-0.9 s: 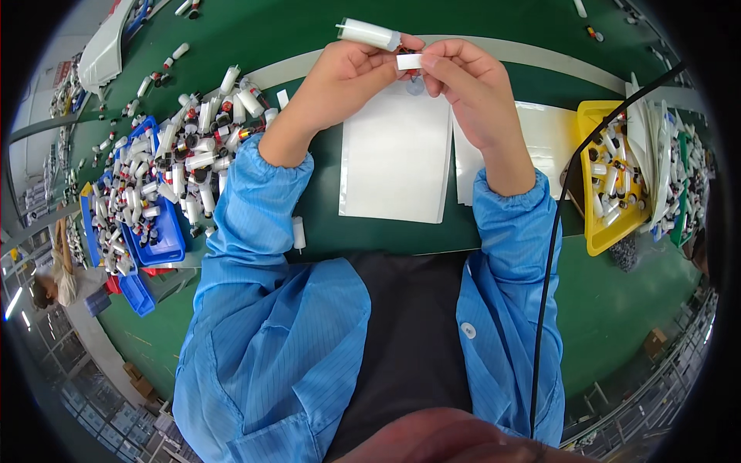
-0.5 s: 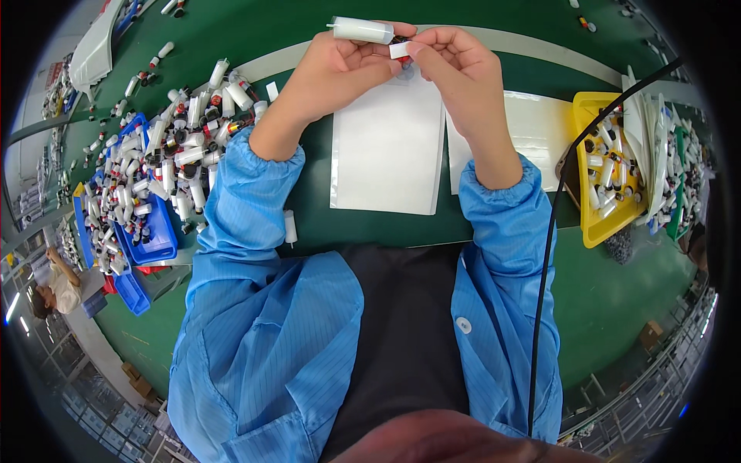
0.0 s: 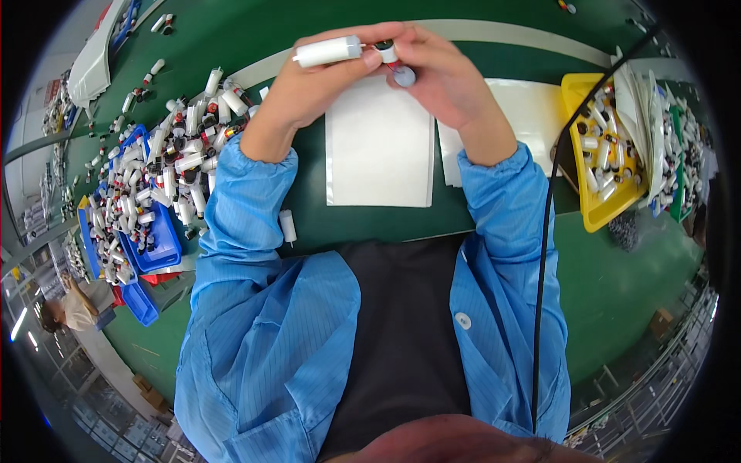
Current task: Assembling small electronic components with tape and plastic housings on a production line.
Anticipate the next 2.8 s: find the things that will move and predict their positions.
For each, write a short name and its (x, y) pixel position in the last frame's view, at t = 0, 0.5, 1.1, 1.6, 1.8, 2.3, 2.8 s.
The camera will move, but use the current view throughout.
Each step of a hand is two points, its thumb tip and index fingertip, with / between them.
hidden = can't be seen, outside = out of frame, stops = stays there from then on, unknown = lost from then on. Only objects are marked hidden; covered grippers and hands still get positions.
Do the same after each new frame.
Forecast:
white cylindrical housing with wired component: (329, 51) (222, 17) (177, 29) stops
white cylindrical housing with wired component: hidden outside outside (331, 15) (334, 30) (352, 35) (325, 20)
white tape strip: hidden hidden hidden hidden hidden (405, 49) (365, 30)
left hand: (377, 55)/(392, 29) (216, 27)/(210, 6) outside outside/(347, 10) (323, 17)/(354, 31) (349, 17)/(374, 44) (310, 10)/(352, 17)
right hand: (404, 45)/(392, 36) (414, 83)/(412, 76) (411, 85)/(406, 75) (413, 89)/(412, 73) (413, 80)/(416, 64) (421, 60)/(426, 55) (365, 76)/(382, 37)

